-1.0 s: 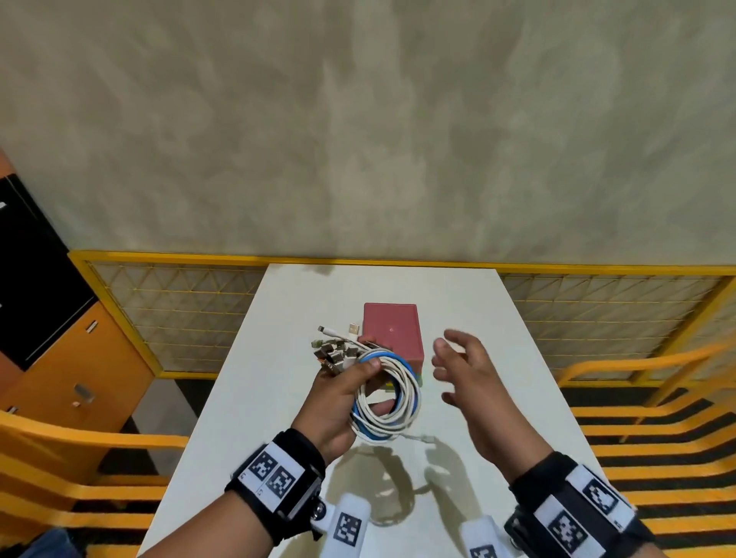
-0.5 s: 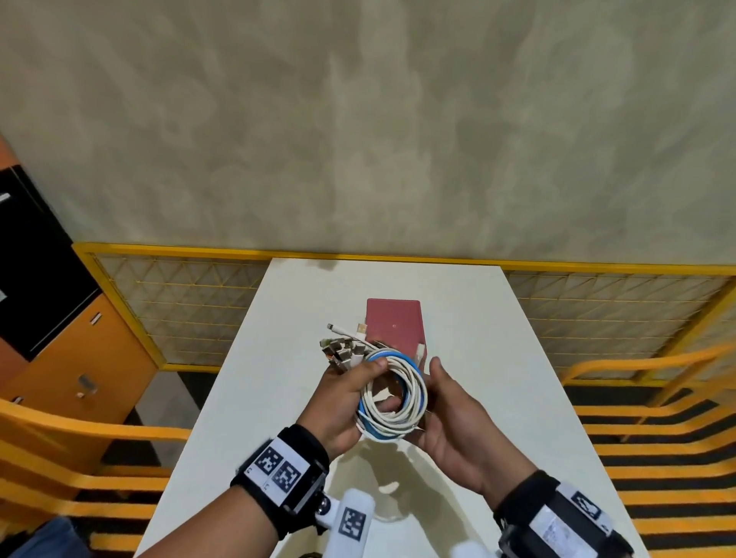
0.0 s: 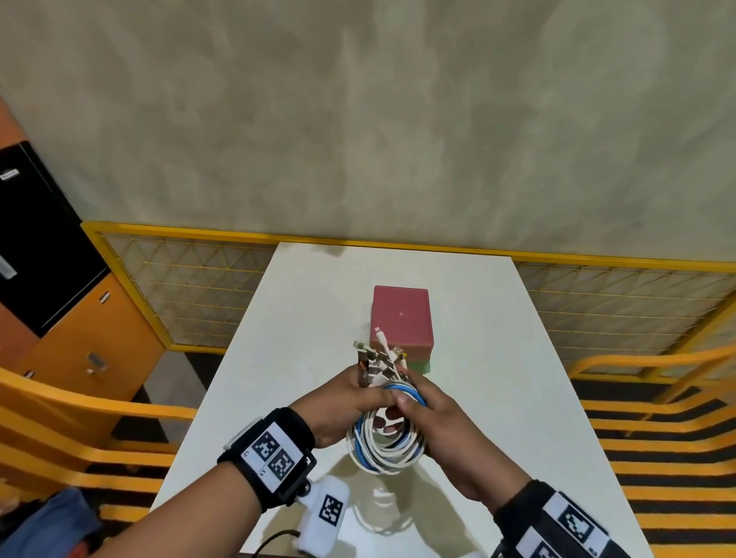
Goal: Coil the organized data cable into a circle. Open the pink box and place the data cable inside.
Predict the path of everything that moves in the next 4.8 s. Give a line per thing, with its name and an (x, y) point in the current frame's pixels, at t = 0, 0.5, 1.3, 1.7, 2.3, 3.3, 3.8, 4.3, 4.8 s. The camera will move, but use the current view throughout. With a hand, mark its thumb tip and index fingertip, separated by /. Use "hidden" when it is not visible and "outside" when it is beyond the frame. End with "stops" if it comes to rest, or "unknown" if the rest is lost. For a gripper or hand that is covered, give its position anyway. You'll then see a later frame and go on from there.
coiled white and blue data cables: (385, 419) (384, 447) (334, 427) (309, 430) (339, 440) (410, 392) (404, 393) (404, 380) (396, 371)
left hand: (401, 394)/(411, 387) (398, 411)/(402, 392) (338, 405)/(352, 397) (313, 408)/(327, 402) (348, 416)/(354, 409) (421, 374)/(405, 381) (403, 361)/(386, 358) (395, 355)/(393, 360) (398, 396)/(389, 361)
right hand: (395, 392)/(388, 362) (396, 387)/(393, 361) (398, 352)/(397, 360) (396, 370)/(386, 374) (401, 408)/(387, 419) (426, 379)/(412, 368) (422, 377)/(410, 377) (420, 364)/(418, 361) (414, 351)/(422, 353)

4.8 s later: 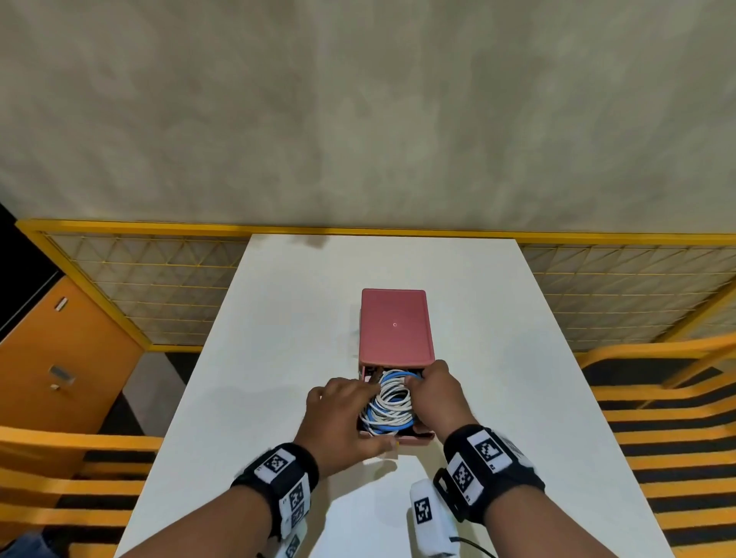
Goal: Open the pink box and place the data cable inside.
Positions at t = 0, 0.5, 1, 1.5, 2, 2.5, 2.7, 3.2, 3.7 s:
coiled white and blue data cables: (391, 403) (395, 399) (400, 400) (402, 402) (399, 399) (395, 398) (397, 397) (395, 388) (395, 374)
left hand: (395, 441)/(382, 389) (389, 437)/(379, 398) (390, 427)/(386, 384) (392, 420)/(389, 384) (392, 421)/(395, 379) (386, 407)/(388, 382) (387, 403)/(389, 384) (402, 419)/(382, 368) (372, 388)/(377, 356)
right hand: (412, 375)/(421, 377) (412, 377)/(412, 382) (426, 396)/(411, 387) (429, 408)/(418, 397) (413, 425)/(414, 398) (394, 448)/(411, 412) (405, 469)/(414, 413) (412, 430)/(412, 387) (422, 386)/(417, 360)

